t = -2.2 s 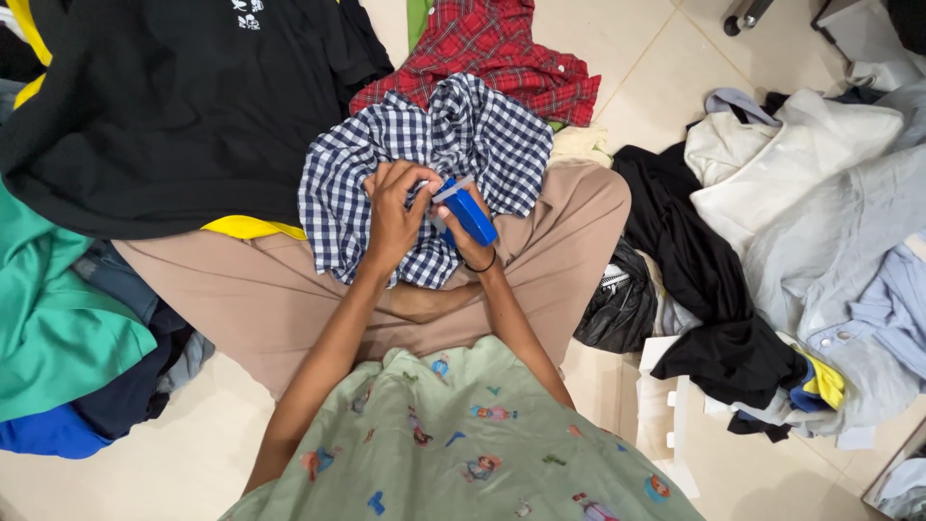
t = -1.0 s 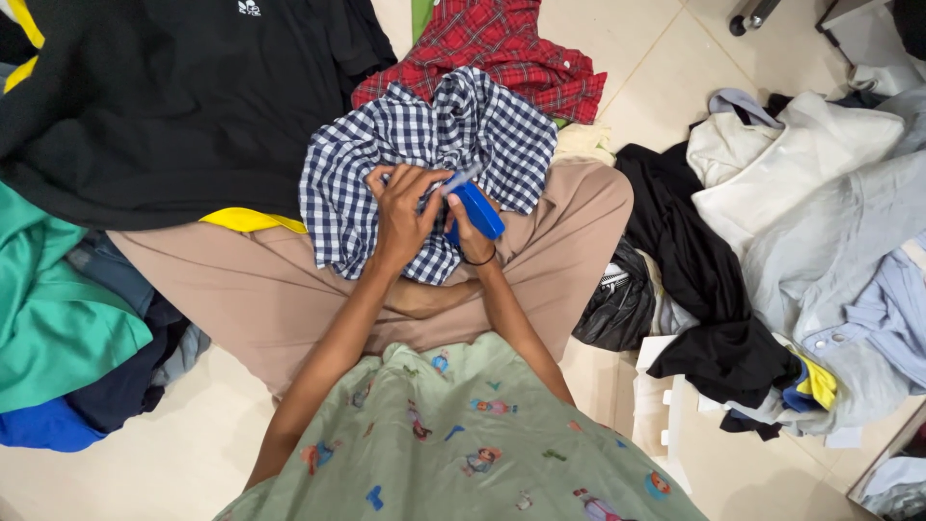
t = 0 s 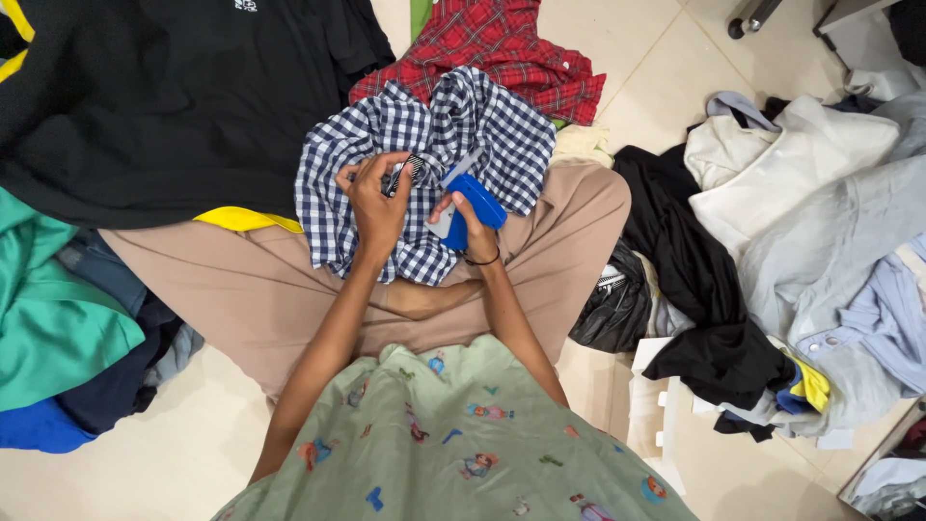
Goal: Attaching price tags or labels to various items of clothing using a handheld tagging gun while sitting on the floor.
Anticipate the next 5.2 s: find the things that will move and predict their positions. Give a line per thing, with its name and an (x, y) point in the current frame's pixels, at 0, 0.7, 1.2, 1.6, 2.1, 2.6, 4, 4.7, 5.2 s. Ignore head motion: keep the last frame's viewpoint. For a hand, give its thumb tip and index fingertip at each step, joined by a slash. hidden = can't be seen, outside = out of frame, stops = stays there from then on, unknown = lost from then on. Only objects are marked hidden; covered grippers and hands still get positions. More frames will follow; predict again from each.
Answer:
blue tagging gun: (472, 203) (469, 127) (478, 124) (528, 124) (546, 126) (509, 120) outside (320, 89) (345, 95)
navy and white checked shirt: (422, 156) (425, 178) (417, 187) (405, 181) (409, 192) (372, 199) outside outside outside
black and white price tag: (398, 179) (416, 209) stops
left hand: (410, 164)/(410, 156) (399, 159)/(428, 137) (375, 176)/(380, 159) (310, 141)/(292, 176) (319, 193)/(325, 162) (232, 190)/(247, 144) outside (214, 86)/(164, 72) (116, 72)/(107, 43)
right hand: (453, 192)/(436, 208) (460, 120)/(464, 92) (473, 133)/(476, 108) (507, 132)/(522, 92) (525, 128)/(535, 111) (485, 125)/(498, 114) outside (273, 109)/(309, 91) (323, 113)/(334, 103)

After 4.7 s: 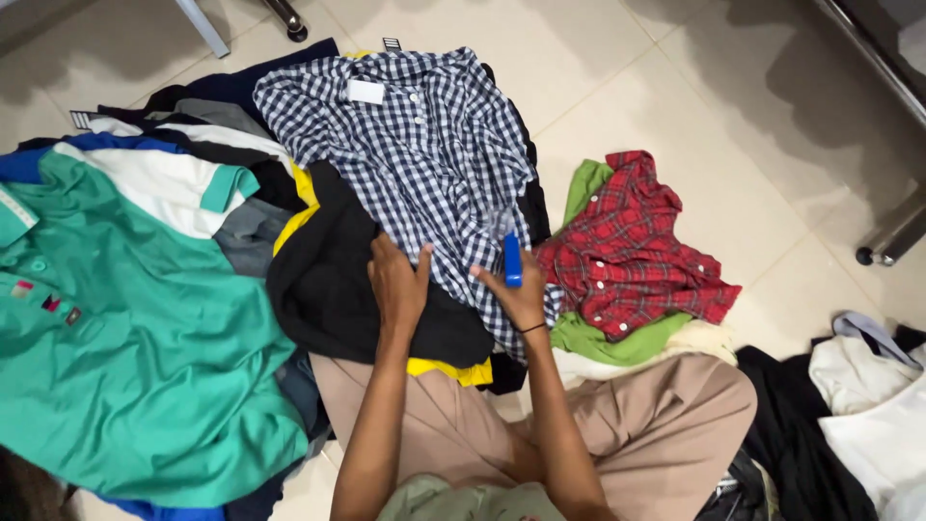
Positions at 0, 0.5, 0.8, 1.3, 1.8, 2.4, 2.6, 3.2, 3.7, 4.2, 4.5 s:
blue tagging gun: (512, 259) (533, 266) (509, 280) (476, 264) (461, 279) (461, 290) (466, 291) (471, 294) (476, 288) (550, 301) (620, 301)
navy and white checked shirt: (427, 166) (439, 212) (423, 229) (416, 229) (410, 211) (413, 216) (406, 207) (410, 201) (396, 194) (417, 220) (417, 220)
left hand: (429, 249)/(395, 235) (377, 245)/(374, 222) (320, 258)/(262, 237) (431, 239)/(420, 211) (424, 278)/(406, 248) (429, 285)/(409, 258) (427, 278)/(408, 251) (387, 268)/(378, 241) (375, 280)/(367, 273) (524, 292)/(526, 279) (553, 321)/(576, 291)
right hand: (472, 272)/(500, 257) (512, 279)/(520, 270) (477, 289)/(493, 277) (461, 266)/(476, 248) (443, 285)/(461, 266) (438, 302)/(461, 277) (444, 302)/(458, 287) (446, 306)/(459, 293) (455, 297)/(462, 281) (529, 300)/(539, 286) (599, 297)/(631, 291)

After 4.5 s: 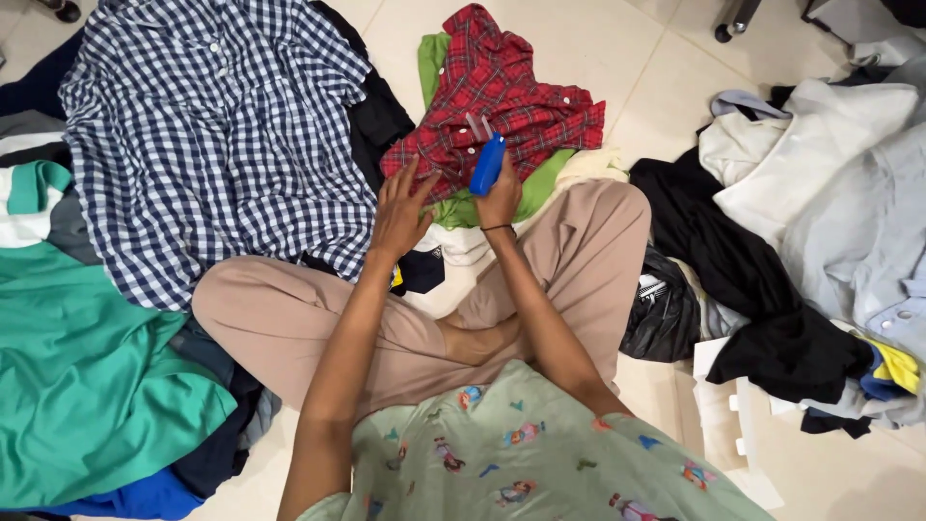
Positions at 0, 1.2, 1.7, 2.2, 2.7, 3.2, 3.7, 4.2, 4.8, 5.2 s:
blue tagging gun: (488, 165) (510, 175) (524, 179) (537, 208) (549, 186) (567, 191) (445, 273) (541, 192) (509, 203) (534, 185)
red plaid shirt: (492, 109) (487, 136) (483, 148) (479, 180) (480, 180) (482, 177) (474, 163) (460, 185) (462, 209) (470, 210)
left hand: (433, 208)/(439, 169) (454, 205)/(435, 183) (460, 249)/(458, 240) (476, 237)/(469, 237) (486, 265)/(499, 247) (474, 283)/(480, 285) (437, 205)/(438, 193) (431, 213)/(434, 213) (432, 169)/(411, 163) (459, 180)/(456, 162)
right hand: (467, 169)/(495, 151) (502, 174)/(514, 161) (517, 188)/(526, 171) (522, 206)/(534, 197) (527, 182)/(552, 186) (539, 175)/(568, 180) (423, 277)/(438, 250) (516, 173)/(539, 169) (486, 215)/(516, 196) (503, 171)/(530, 169)

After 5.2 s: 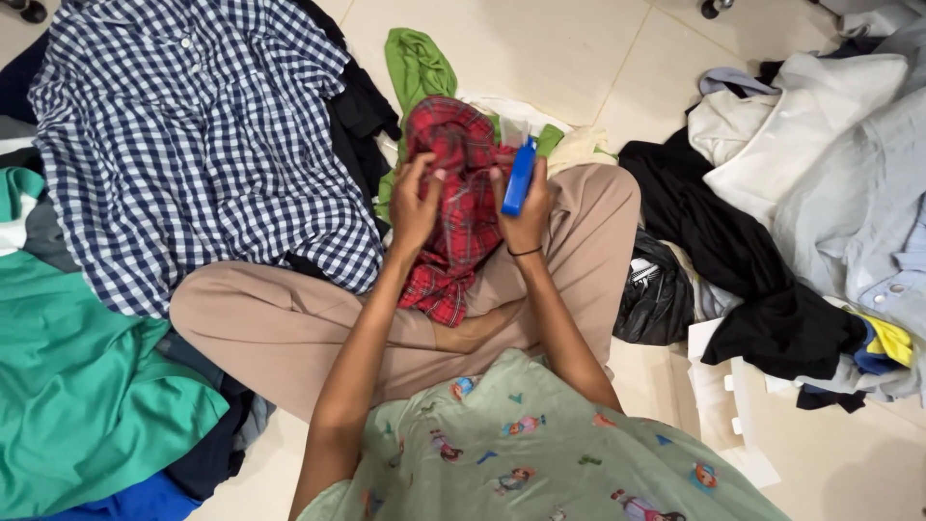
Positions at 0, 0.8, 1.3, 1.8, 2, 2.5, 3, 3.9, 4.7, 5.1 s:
blue tagging gun: (518, 178) (564, 180) (576, 164) (546, 146) (507, 174) (523, 159) (467, 166) (479, 209) (464, 187) (616, 199)
red plaid shirt: (454, 205) (477, 228) (448, 225) (428, 210) (426, 208) (422, 203) (424, 212) (415, 209) (408, 206) (395, 200)
left hand: (442, 175)/(438, 157) (419, 178)/(436, 110) (324, 159)/(341, 169) (342, 184)/(307, 120) (365, 209)/(336, 176) (331, 183)/(337, 177) (418, 176)/(419, 160) (361, 193)/(347, 169) (379, 191)/(371, 176) (500, 189)/(501, 177)
right hand: (485, 165)/(513, 162) (541, 203)/(536, 180) (571, 187)/(570, 175) (523, 155)/(541, 136) (497, 188)/(516, 174) (523, 181)/(539, 156) (468, 174)/(479, 153) (489, 238)/(494, 202) (470, 205)/(471, 178) (595, 191)/(603, 193)

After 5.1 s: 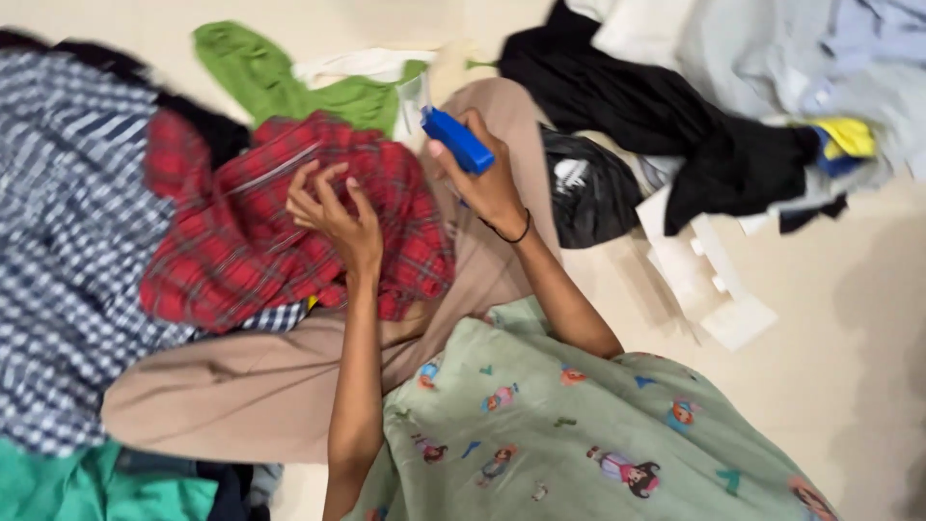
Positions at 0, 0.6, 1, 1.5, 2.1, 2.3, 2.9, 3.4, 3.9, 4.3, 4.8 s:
blue tagging gun: (457, 140) (640, 184) (637, 195) (638, 195) (649, 186) (617, 180) (428, 190) (337, 226) (346, 213) (354, 210) (357, 211)
black and white striped price tag: hidden hidden hidden hidden (594, 166) (562, 162) (374, 194) (293, 241) (315, 241) (323, 231) (326, 232)
left hand: (354, 182)/(347, 170) (576, 162)/(586, 161) (565, 182)/(571, 183) (575, 178)/(574, 180) (597, 168)/(592, 160) (565, 158)/(556, 150) (364, 184)/(364, 178) (288, 229)/(286, 227) (306, 224)/(307, 218) (285, 220)/(279, 222) (216, 246)/(197, 256)
right hand: (431, 144)/(444, 140) (619, 174)/(612, 178) (625, 189)/(613, 197) (626, 188)/(614, 196) (631, 174)/(618, 188) (595, 170)/(584, 183) (392, 197)/(391, 193) (302, 241)/(315, 239) (320, 220)/(335, 214) (322, 223)/(344, 205) (324, 222)/(345, 207)

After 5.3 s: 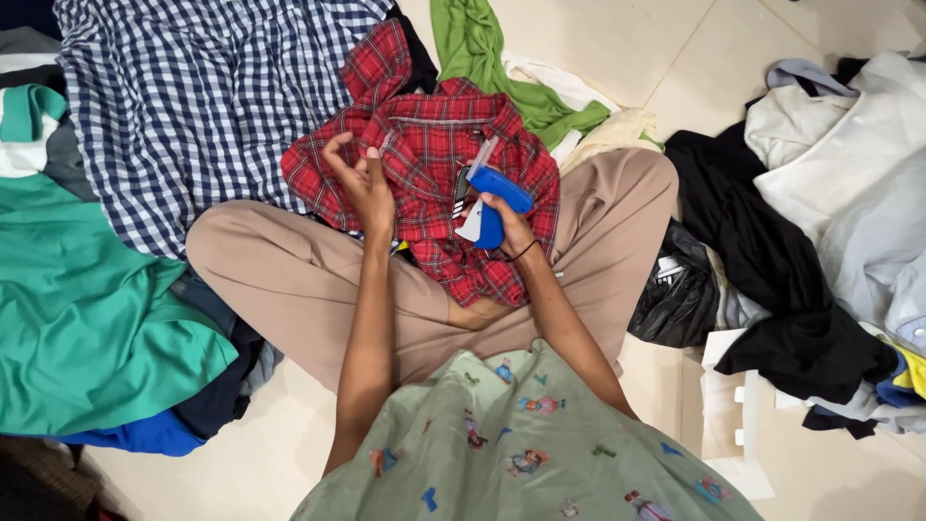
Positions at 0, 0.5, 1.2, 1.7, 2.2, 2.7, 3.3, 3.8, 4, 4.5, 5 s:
black and white striped price tag: (460, 194) (450, 207) (449, 207) (447, 208) (448, 208) (448, 206) (452, 205) (460, 194) stops
left hand: (371, 152)/(348, 141) (388, 150)/(369, 136) (426, 167)/(426, 165) (413, 166)/(400, 149) (426, 169)/(418, 157) (418, 163)/(415, 142) (420, 176)/(411, 135) (388, 163)/(387, 172) (390, 171)/(376, 145) (445, 139)/(449, 115) (454, 140)/(447, 143)
right hand: (475, 191)/(484, 182) (461, 200)/(468, 185) (467, 198)/(468, 187) (462, 199)/(467, 187) (461, 201)/(468, 186) (464, 200)/(467, 188) (473, 198)/(472, 189) (482, 185)/(477, 183) (484, 180)/(476, 179) (492, 197)/(481, 190) (495, 186)/(486, 188)

